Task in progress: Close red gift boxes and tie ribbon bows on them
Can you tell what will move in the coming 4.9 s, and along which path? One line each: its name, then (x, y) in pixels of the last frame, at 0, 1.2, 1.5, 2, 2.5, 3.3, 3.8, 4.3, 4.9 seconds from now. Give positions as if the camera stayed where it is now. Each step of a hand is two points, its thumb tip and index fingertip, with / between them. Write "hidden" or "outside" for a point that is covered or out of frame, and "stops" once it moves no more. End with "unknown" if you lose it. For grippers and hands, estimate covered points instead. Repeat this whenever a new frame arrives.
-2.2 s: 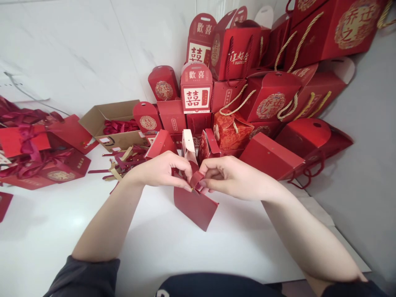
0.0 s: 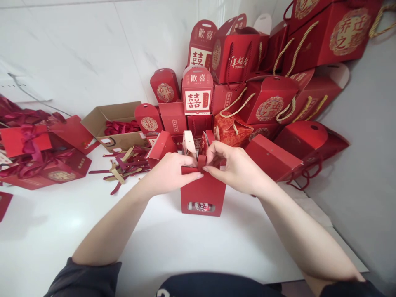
red gift box with window and loop handle: (203, 194) (203, 196) (203, 195) (202, 192) (201, 193) (198, 192) (198, 196) stops
left hand: (202, 174)/(198, 177) (199, 177)/(187, 182) (200, 176)/(188, 181) (200, 172)/(188, 178) (198, 174)/(186, 178) (192, 175)/(181, 179) (198, 182)/(187, 184) (191, 187)/(189, 181) (188, 195)/(184, 190)
right hand: (208, 168)/(211, 165) (207, 177)/(207, 168) (207, 173)/(210, 171) (209, 170)/(211, 172) (207, 171)/(209, 168) (212, 173)/(208, 167) (202, 180)/(205, 183) (204, 183)/(208, 183) (210, 174)/(213, 178)

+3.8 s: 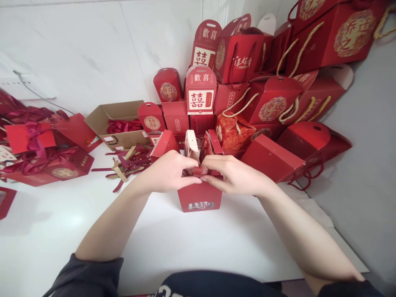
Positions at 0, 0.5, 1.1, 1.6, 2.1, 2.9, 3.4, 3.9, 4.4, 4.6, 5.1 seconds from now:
red gift box with window and loop handle: (200, 194) (200, 194) (199, 196) (53, 252) outside outside stops
gold handle strap: hidden hidden hidden hidden hidden (119, 167) (121, 152) (178, 162) (185, 186) (179, 188) (178, 188)
left hand: (202, 180)/(190, 182) (195, 185)/(192, 179) (191, 193)/(186, 188) (76, 217)/(65, 217) (10, 189)/outside (125, 172)/(122, 173) (116, 157)/(116, 156) (171, 160)/(168, 162) (171, 163)/(169, 156) (199, 167)/(199, 163) (199, 160)/(203, 157)
right hand: (206, 178)/(208, 181) (208, 181)/(211, 181) (213, 172)/(216, 176) (230, 170)/(231, 173) (231, 166)/(232, 169) (232, 163)/(233, 167) (232, 163)/(229, 163) (211, 174)/(204, 168) (213, 169)/(209, 152) (212, 172)/(203, 164) (203, 168)/(207, 165)

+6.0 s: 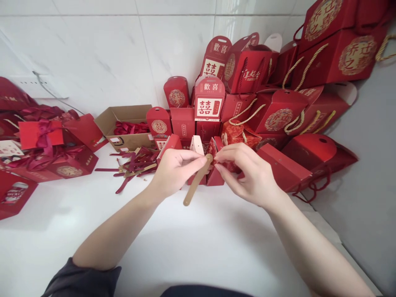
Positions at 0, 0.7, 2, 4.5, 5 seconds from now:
gold handle strap: (197, 180) (246, 153) (215, 182) (208, 174) (207, 174)
gift box with cartoon couple print: (197, 147) (200, 156) hidden (198, 181) (198, 181)
white printed card tag: hidden hidden hidden (108, 150) (84, 43)
crimson satin ribbon: hidden hidden hidden (109, 186) (109, 150)
left hand: (209, 159)/(211, 167) (208, 162)/(198, 139) unknown
right hand: (220, 168)/(215, 164) (239, 150)/(238, 144) (244, 156)/(236, 153) (230, 157)/(229, 154) (229, 156)/(228, 154)

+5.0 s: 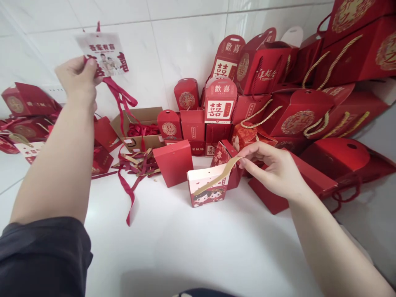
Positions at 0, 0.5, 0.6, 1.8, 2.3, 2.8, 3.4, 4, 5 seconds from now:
gold handle strap: (218, 179) (218, 177) (216, 179) (216, 178) (203, 235) (198, 222) (194, 248) (205, 233) (196, 225)
white printed card tag: (103, 54) (152, 126) stops
crimson satin ribbon: (125, 157) (132, 184) (131, 182) (137, 112) (139, 129) stops
right hand: (241, 162)/(241, 159) (241, 161)/(240, 158) (241, 161)/(238, 159) (239, 162)/(236, 160) (234, 191)/(233, 186) (224, 198)/(223, 197) (230, 217)/(223, 219) (233, 226)/(223, 232) (218, 196)/(211, 193)

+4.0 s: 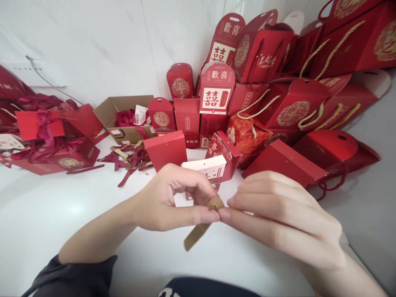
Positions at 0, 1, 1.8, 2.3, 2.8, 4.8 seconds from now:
gold handle strap: (201, 227) (190, 218) (199, 162) (203, 136) (225, 210) (224, 149)
gift box with cartoon couple print: (205, 173) (205, 173) (205, 173) (205, 173) (200, 182) (214, 195)
left hand: (215, 218)/(217, 216) (198, 182)/(196, 190) (203, 183)/(207, 185) (206, 172)/(205, 170) (202, 171)/(206, 167) (209, 182)/(209, 184)
right hand: (231, 218)/(221, 225) (214, 187)/(206, 185) (216, 186)/(217, 175) (214, 177)/(215, 171) (219, 177)/(216, 178) (216, 174)/(202, 167)

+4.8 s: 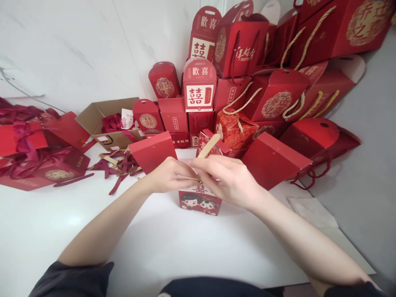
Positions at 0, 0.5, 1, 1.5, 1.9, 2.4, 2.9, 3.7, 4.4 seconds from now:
gold handle strap: (208, 148) (196, 172) (194, 178) (200, 182) (197, 185) (200, 182) (200, 167) (200, 162) (200, 167)
gift box with cartoon couple print: (200, 196) (197, 205) (197, 204) (198, 205) (198, 205) (198, 206) (196, 193) (199, 194) (199, 194)
left hand: (198, 184)/(199, 185) (192, 192)/(197, 194) (192, 192)/(197, 192) (192, 191)/(189, 188) (193, 187)/(195, 185) (194, 189)/(193, 185) (201, 193)/(195, 188) (199, 178)/(199, 182) (198, 177)/(200, 178)
right hand: (202, 175)/(188, 169) (209, 166)/(207, 172) (202, 180)/(203, 184) (208, 184)/(207, 188) (209, 185)/(201, 189) (205, 188)/(203, 189) (206, 174)/(205, 175) (199, 170)/(208, 173) (202, 181)/(209, 174)

